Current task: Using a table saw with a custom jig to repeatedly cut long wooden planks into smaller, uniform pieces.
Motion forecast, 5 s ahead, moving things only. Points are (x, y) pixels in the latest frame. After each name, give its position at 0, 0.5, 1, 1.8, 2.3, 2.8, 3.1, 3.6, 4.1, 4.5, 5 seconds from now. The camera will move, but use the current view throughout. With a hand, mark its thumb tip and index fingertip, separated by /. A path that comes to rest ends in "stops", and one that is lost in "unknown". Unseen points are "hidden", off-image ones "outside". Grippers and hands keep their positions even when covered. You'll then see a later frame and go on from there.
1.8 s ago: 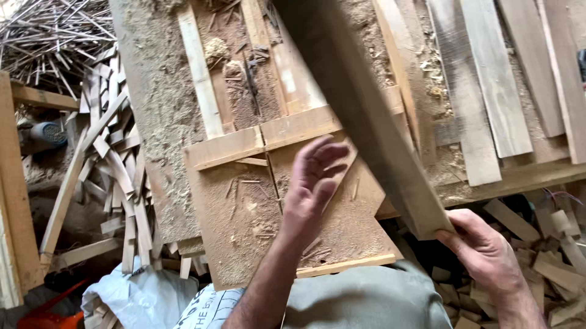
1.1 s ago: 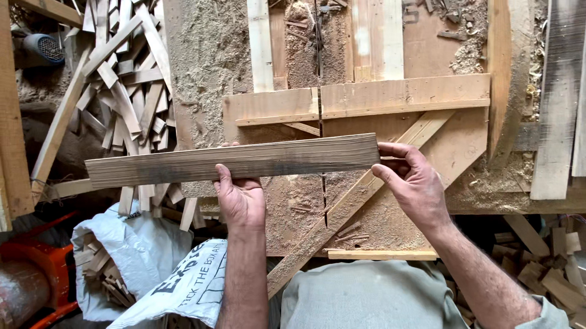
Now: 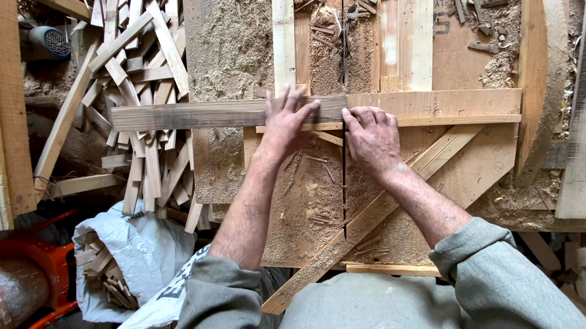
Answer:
wooden crosscut sled jig: (377, 174) (378, 168) (383, 114) (379, 185) (379, 185) (379, 185) (379, 185) (379, 132) (377, 156) (376, 190) (376, 190)
dark-streaked wooden plank: (229, 113) (232, 114) (230, 57) (231, 119) (266, 117) (304, 118) (308, 119) (309, 67) (312, 85) (292, 119) (340, 120)
short brown wooden piece: hidden hidden hidden hidden hidden hidden hidden hidden hidden (341, 219) (327, 228)
left hand: (313, 135)/(313, 102) (308, 139)/(317, 110) (311, 89)/(323, 45) (310, 146)/(319, 116) (357, 136)/(364, 110) (398, 128)/(398, 116) (352, 148)/(355, 118) (300, 96)/(309, 62) (296, 111)/(307, 83) (333, 135)/(338, 117) (382, 134)/(384, 119)
right hand: (349, 135)/(345, 113) (390, 130)/(393, 119) (389, 71)/(405, 61) (347, 116)/(352, 101) outside (415, 143)/(417, 89) (390, 140)/(386, 105) (394, 78)/(387, 49) (389, 90)/(392, 68) (367, 201)/(368, 193) (395, 153)/(398, 116)

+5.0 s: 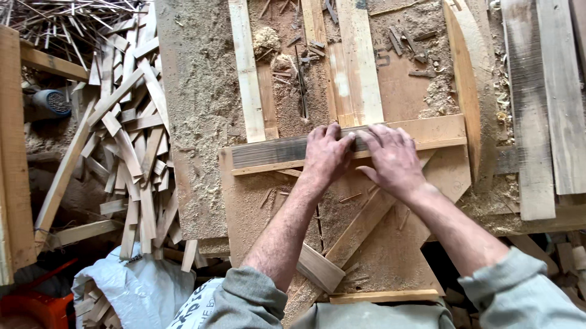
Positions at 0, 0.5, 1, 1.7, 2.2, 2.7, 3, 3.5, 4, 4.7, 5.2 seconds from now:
wooden crosscut sled jig: (348, 210) (343, 187) (342, 141) (349, 210) (349, 210) (338, 170) (336, 146) (343, 200) stops
dark-streaked wooden plank: (309, 147) (305, 128) (303, 81) (312, 147) (349, 144) (339, 108) (340, 83) (346, 146) (344, 240) stops
left hand: (350, 156)/(349, 142) (269, 157)/(271, 129) (268, 114)/(272, 89) (315, 163)/(316, 147) (344, 157)/(346, 148) (268, 145)/(267, 131) (273, 114)/(262, 107) (286, 142)/(280, 146) (314, 142)/(295, 140) (359, 211)/(336, 211) (342, 235)/(328, 237)
right hand: (363, 172)/(358, 139) (344, 140)/(337, 113) (344, 94)/(337, 70) (345, 227)/(346, 220) (354, 165)/(348, 134) (344, 126)/(337, 98) (343, 102)/(335, 72) (353, 148)/(353, 140) (338, 192)/(341, 186) (367, 180)/(369, 184) (547, 193)/outside

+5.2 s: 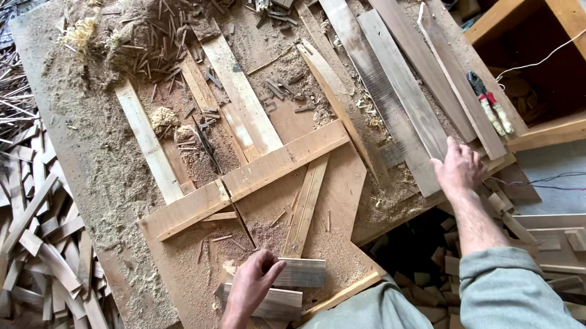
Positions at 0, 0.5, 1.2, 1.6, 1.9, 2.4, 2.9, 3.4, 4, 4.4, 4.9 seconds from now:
wooden crosscut sled jig: (270, 235) (270, 235) (270, 235) (270, 235) (270, 235) (270, 235) (272, 228) (275, 225) (275, 211) (264, 181) (285, 231)
pale gray wooden plank: (405, 85) (382, 95) (160, 269) (149, 226) (155, 220) (157, 223) (158, 223) (157, 224) (155, 214) (139, 181) (156, 229)
left hand: (284, 262)/(271, 271) (299, 254)/(293, 256) (136, 270)/(142, 245) (134, 235)/(142, 240) (143, 238)/(141, 247) (220, 220)/(214, 192) (221, 221)/(216, 192) (219, 221)/(214, 190) (215, 211)/(210, 180) (200, 179)/(198, 149) (208, 226)/(202, 197)
right hand: (429, 161)/(452, 136) (378, 167)/(408, 152) (280, 236)/(266, 215) (238, 200)/(230, 187) (237, 209)/(228, 193) (242, 210)/(229, 194) (273, 189)/(264, 174) (279, 181)/(273, 173) (275, 169)/(270, 162) (264, 137)/(260, 130) (289, 184)/(285, 179)

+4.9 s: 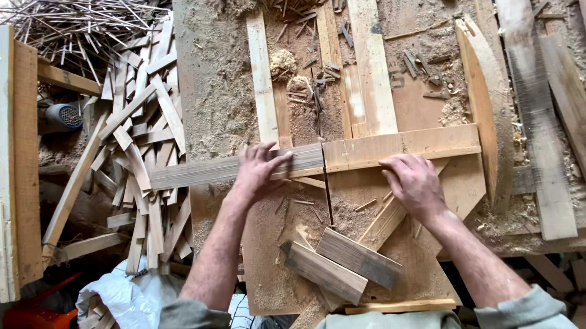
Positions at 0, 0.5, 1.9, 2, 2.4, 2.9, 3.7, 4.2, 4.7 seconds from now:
wooden crosscut sled jig: (359, 218) (350, 218) (353, 170) (355, 192) (358, 222) (358, 222) (347, 157) (357, 217) (357, 217)
pale gray wooden plank: (236, 168) (295, 160) (305, 114) (307, 134) (297, 160) (338, 157) (325, 99) (289, 157) (400, 262)
short pale wooden piece: hidden hidden hidden hidden (339, 260) (327, 258) stops
short pale wooden piece: hidden hidden hidden hidden hidden hidden hidden (356, 164) (339, 289)
left hand: (286, 183)/(292, 154) (344, 169)/(350, 152) (282, 141)/(288, 116) (283, 161)/(289, 136) (315, 176)/(320, 159) (355, 172)/(358, 151) (283, 130)/(286, 113) (293, 162)/(282, 146) (376, 254)/(380, 242)
right hand: (383, 173)/(381, 166) (445, 209)/(441, 202) (356, 120)/(351, 98) (359, 135)/(357, 113) (365, 233)/(367, 225) (373, 181)/(368, 151) (359, 115)/(348, 89) (366, 169)/(367, 161) (424, 271)/(421, 249)

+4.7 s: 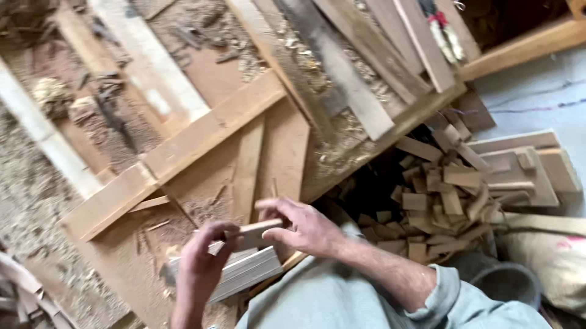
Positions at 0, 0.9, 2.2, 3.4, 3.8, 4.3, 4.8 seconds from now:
wooden plank with black saw marks: (334, 55) (334, 55) (334, 28) (80, 252) (60, 241) (69, 239) (54, 227)
left hand: (235, 238)/(232, 226) (246, 307)/(244, 295) (214, 279)/(203, 263) (80, 266)/(76, 268) (63, 247)/(61, 252) (161, 209)/(139, 179) (144, 195)/(125, 165)
right hand: (266, 234)/(261, 214) (321, 230)/(317, 215) (357, 137)/(364, 130) (191, 177)/(187, 170) (179, 190)/(161, 179) (185, 190)/(162, 180) (211, 137)/(204, 129)

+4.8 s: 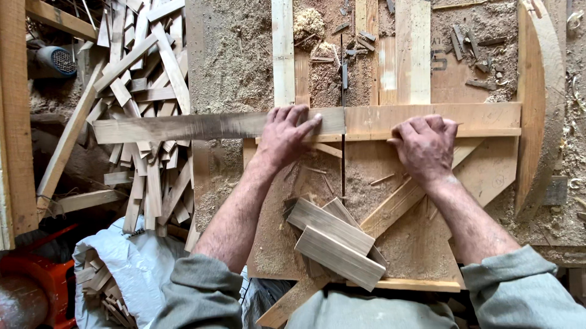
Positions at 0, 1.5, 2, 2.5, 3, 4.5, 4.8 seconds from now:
wooden crosscut sled jig: (377, 187) (380, 236) (380, 236) (380, 236) (380, 236) (375, 145) (375, 207)
wooden plank with black saw marks: (220, 126) (223, 176) (230, 161) (233, 162) (285, 157) (293, 77) (252, 141)
left hand: (307, 151)/(319, 120) (308, 176)/(326, 169) (320, 156)/(329, 143) (320, 161)/(329, 151) (386, 159)/(395, 149) (301, 105)/(309, 76) (300, 163)/(311, 133)
right hand: (395, 141)/(399, 132) (476, 131)/(467, 123) (421, 175)/(410, 167) (395, 173)/(385, 161) (489, 207)/(487, 190) (386, 95)/(382, 66) (391, 132)/(396, 119)

